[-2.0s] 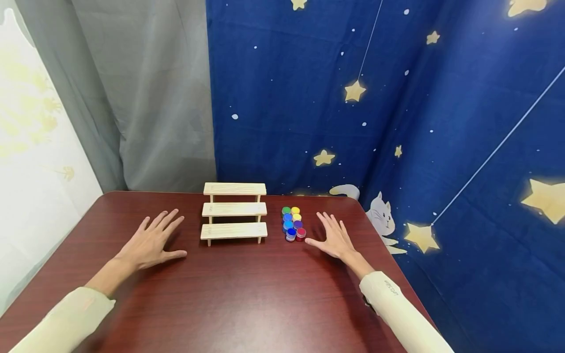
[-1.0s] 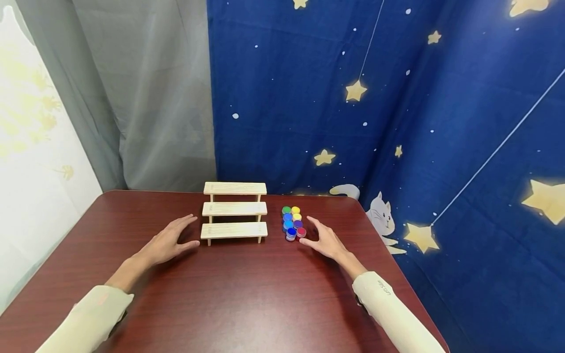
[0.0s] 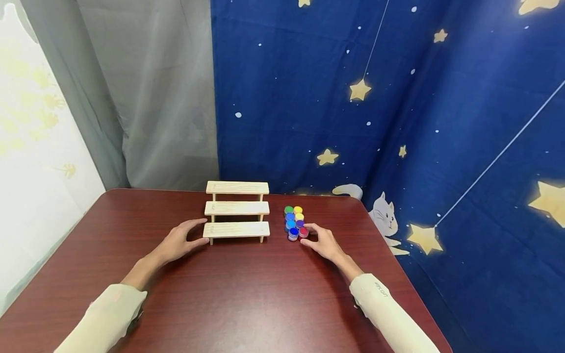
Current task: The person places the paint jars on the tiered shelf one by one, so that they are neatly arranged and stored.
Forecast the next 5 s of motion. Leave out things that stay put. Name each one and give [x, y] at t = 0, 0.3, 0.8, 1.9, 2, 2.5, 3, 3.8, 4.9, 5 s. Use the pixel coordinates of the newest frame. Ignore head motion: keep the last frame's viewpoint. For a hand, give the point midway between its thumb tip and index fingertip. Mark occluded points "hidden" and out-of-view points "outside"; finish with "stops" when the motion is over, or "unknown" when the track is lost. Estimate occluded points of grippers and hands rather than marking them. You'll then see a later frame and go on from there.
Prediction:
red paint jar: [304, 232] [303, 232] [304, 233] [305, 233] [305, 233] [304, 228] [300, 219] [275, 202] [238, 187] [235, 187]
right hand: [298, 233] [297, 233] [297, 234] [298, 235] [299, 234] [299, 229] [294, 220] [269, 203] [232, 188] [229, 187]

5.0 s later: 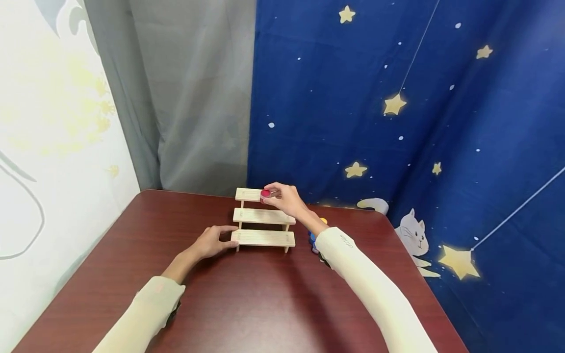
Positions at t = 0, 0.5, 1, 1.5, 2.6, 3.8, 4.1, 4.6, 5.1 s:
red paint jar: [265, 195] [251, 192] [243, 189] stops
right hand: [259, 195] [244, 193] [236, 190] [235, 188] [258, 199] [302, 227] [310, 232] [319, 239] [316, 245]

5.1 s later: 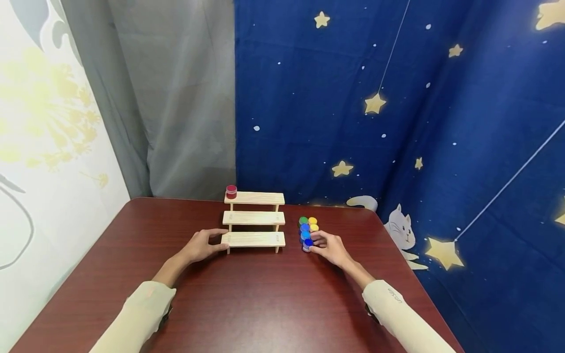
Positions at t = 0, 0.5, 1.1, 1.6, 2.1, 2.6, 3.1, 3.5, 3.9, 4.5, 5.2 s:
dark blue paint jar: [307, 244] [307, 245] [307, 245] [307, 243] [304, 237] [295, 223] [283, 215] [272, 210] [263, 205] [254, 199] [250, 193]
right hand: [305, 243] [303, 246] [302, 245] [301, 244] [299, 237] [289, 224] [277, 216] [267, 211] [257, 205] [248, 199] [246, 192]

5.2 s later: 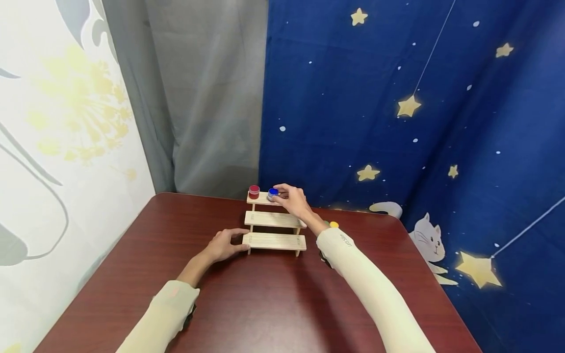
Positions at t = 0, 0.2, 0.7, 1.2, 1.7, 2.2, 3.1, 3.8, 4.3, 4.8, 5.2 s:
right hand: [268, 193] [267, 192] [269, 193] [276, 197] [287, 203] [301, 212] [324, 224] [334, 233] [334, 238] [332, 243] [331, 243]

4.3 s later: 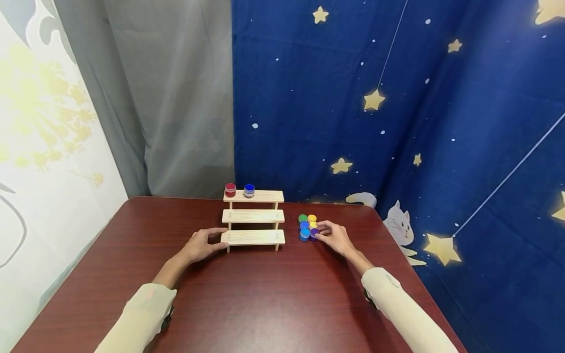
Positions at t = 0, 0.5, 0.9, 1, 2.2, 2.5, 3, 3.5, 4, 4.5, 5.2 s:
purple paint jar: [314, 233] [315, 235] [315, 235] [315, 235] [314, 224] [309, 219] [298, 210] [287, 202] [278, 196] [271, 193] [270, 193]
right hand: [312, 231] [310, 235] [309, 236] [309, 236] [310, 223] [304, 219] [293, 211] [281, 202] [273, 195] [267, 192] [266, 191]

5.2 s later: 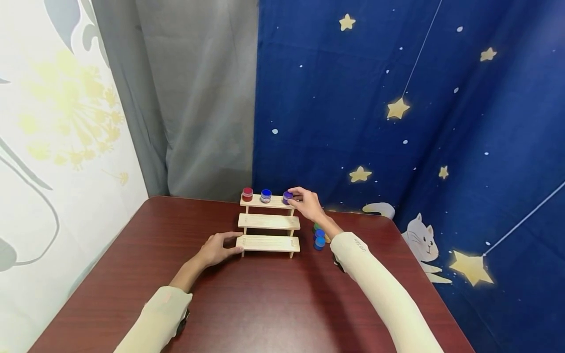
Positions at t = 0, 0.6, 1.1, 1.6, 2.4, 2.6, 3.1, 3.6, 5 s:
right hand: [283, 196] [288, 201] [296, 209] [306, 221] [316, 236] [316, 237] [316, 241] [315, 244] [313, 233]

